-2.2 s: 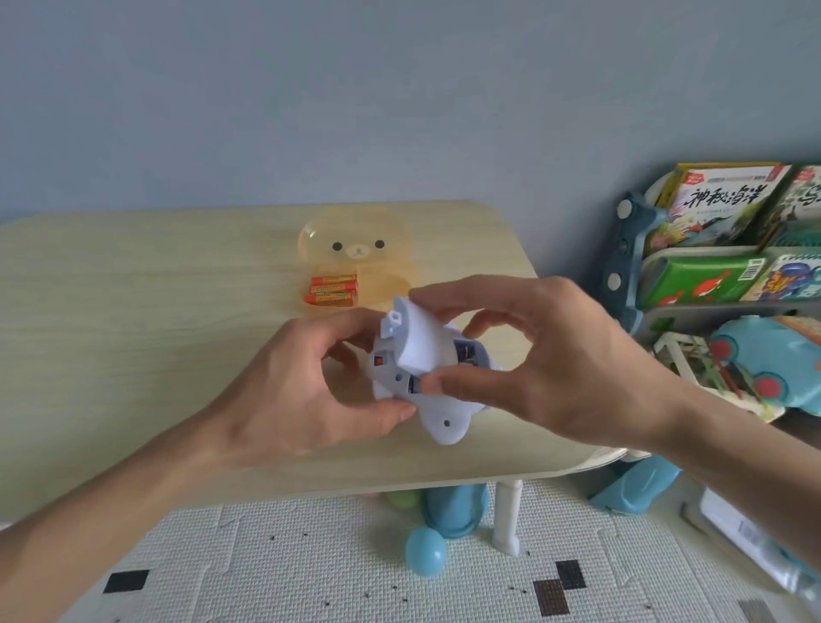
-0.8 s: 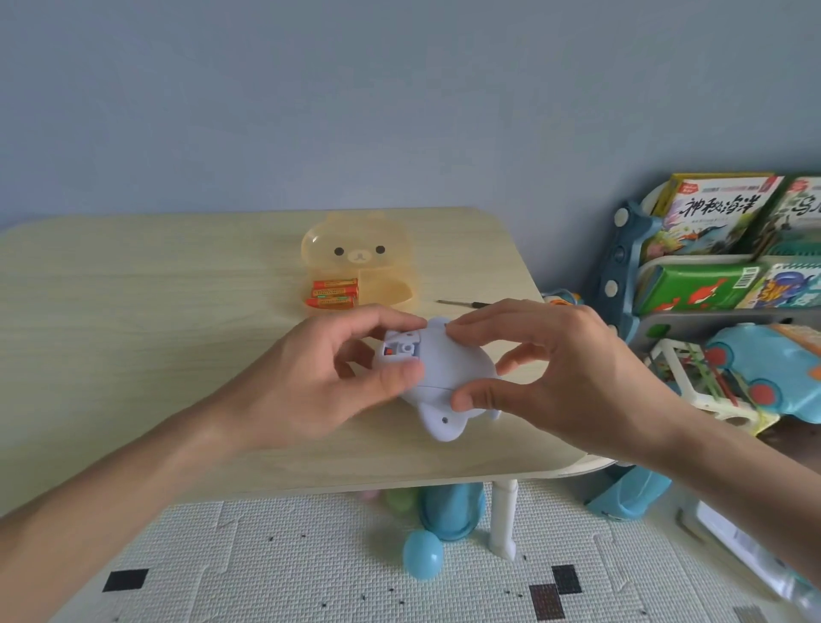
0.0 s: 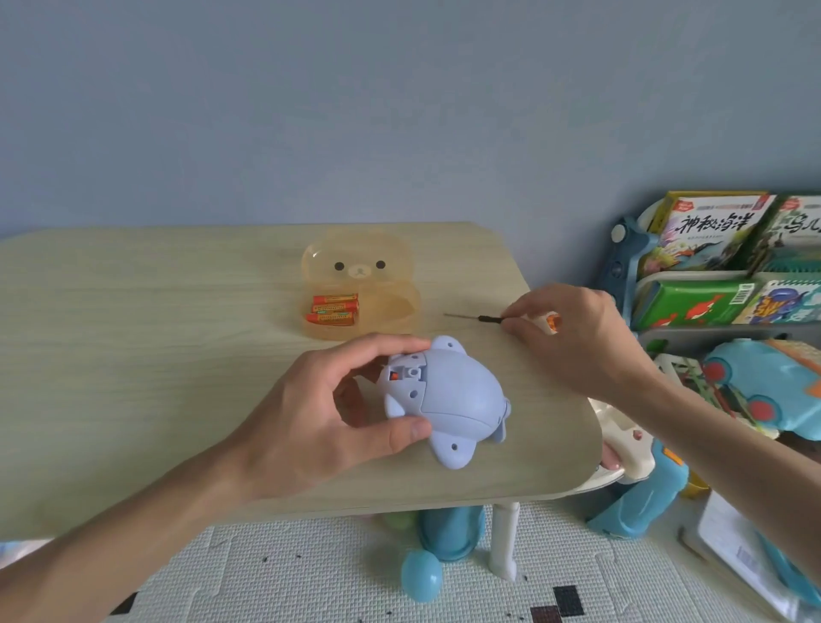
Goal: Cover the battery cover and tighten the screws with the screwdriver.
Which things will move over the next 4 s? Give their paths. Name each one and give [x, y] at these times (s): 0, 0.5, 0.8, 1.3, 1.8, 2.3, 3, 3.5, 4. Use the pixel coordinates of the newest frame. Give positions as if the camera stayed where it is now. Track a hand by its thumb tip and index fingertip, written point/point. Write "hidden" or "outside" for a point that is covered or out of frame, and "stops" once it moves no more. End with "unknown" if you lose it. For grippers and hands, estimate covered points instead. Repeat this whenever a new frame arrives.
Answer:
pale blue animal toy: [444, 397] [443, 399] [445, 401] [449, 393] [449, 392] [449, 393] [452, 388] [476, 325] [498, 287]
pale blue battery cover: [459, 388] [459, 391] [461, 393] [469, 386] [469, 385] [469, 385] [472, 381] [490, 319] [507, 282]
small black screwdriver: [485, 319] [486, 344] [483, 352] [479, 345] [482, 347] [485, 343] [486, 344] [538, 330] [510, 379]
left hand: [427, 424]/[430, 344] [427, 423]/[430, 341] [427, 423]/[429, 333] [436, 422]/[426, 324] [436, 416]/[425, 325] [437, 415]/[428, 324] [441, 416]/[425, 329] [464, 339]/[450, 286] [483, 279]/[462, 252]
right hand: [510, 318]/[507, 320] [528, 339]/[511, 325] [519, 348]/[502, 334] [489, 317]/[519, 346] [504, 322]/[508, 357] [519, 333]/[500, 341] [518, 332]/[511, 348] [570, 312]/[573, 341] [531, 383]/[532, 389]

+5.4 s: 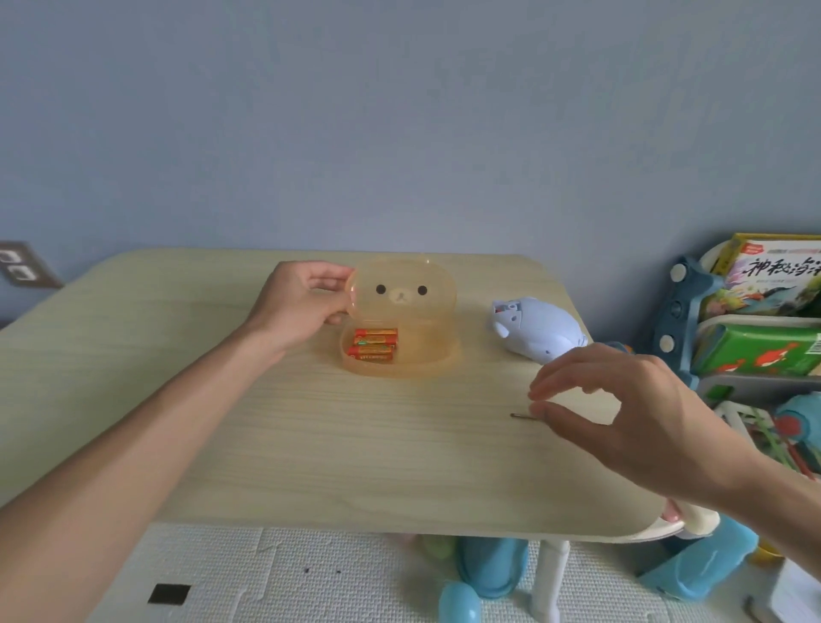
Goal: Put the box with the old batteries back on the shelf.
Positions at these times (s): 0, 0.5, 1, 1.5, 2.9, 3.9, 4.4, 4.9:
small black screwdriver: [529, 416] hidden hidden hidden [527, 123] hidden hidden hidden
translucent yellow bear box: [400, 321] [370, 367] [372, 367] [373, 371] [379, 56] hidden hidden hidden
left hand: [353, 297]/[354, 274] [334, 377]/[337, 341] [341, 397]/[351, 324] [381, 409]/[376, 321] [373, 179]/[356, 116] unknown
right hand: [538, 413]/[533, 408] [425, 353]/[434, 310] [398, 385]/[409, 322] [426, 405]/[432, 329] [551, 137]/[549, 137] unknown

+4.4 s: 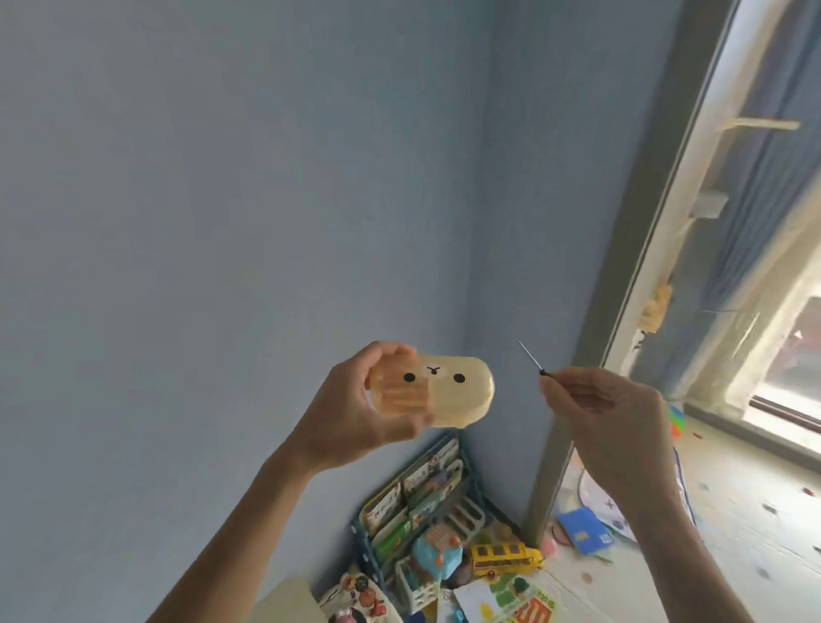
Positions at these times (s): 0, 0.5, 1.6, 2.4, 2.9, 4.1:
small black screwdriver: [540, 370] outside outside outside [772, 188] [678, 221]
translucent yellow bear box: [431, 390] [784, 355] outside outside [749, 194] [681, 219]
left hand: [428, 422]/[414, 356] [785, 377]/[761, 323] outside outside [757, 198]/[738, 188] [685, 221]/[668, 213]
right hand: [542, 382]/[544, 382] outside outside outside [773, 189]/[772, 189] [681, 220]/[677, 223]

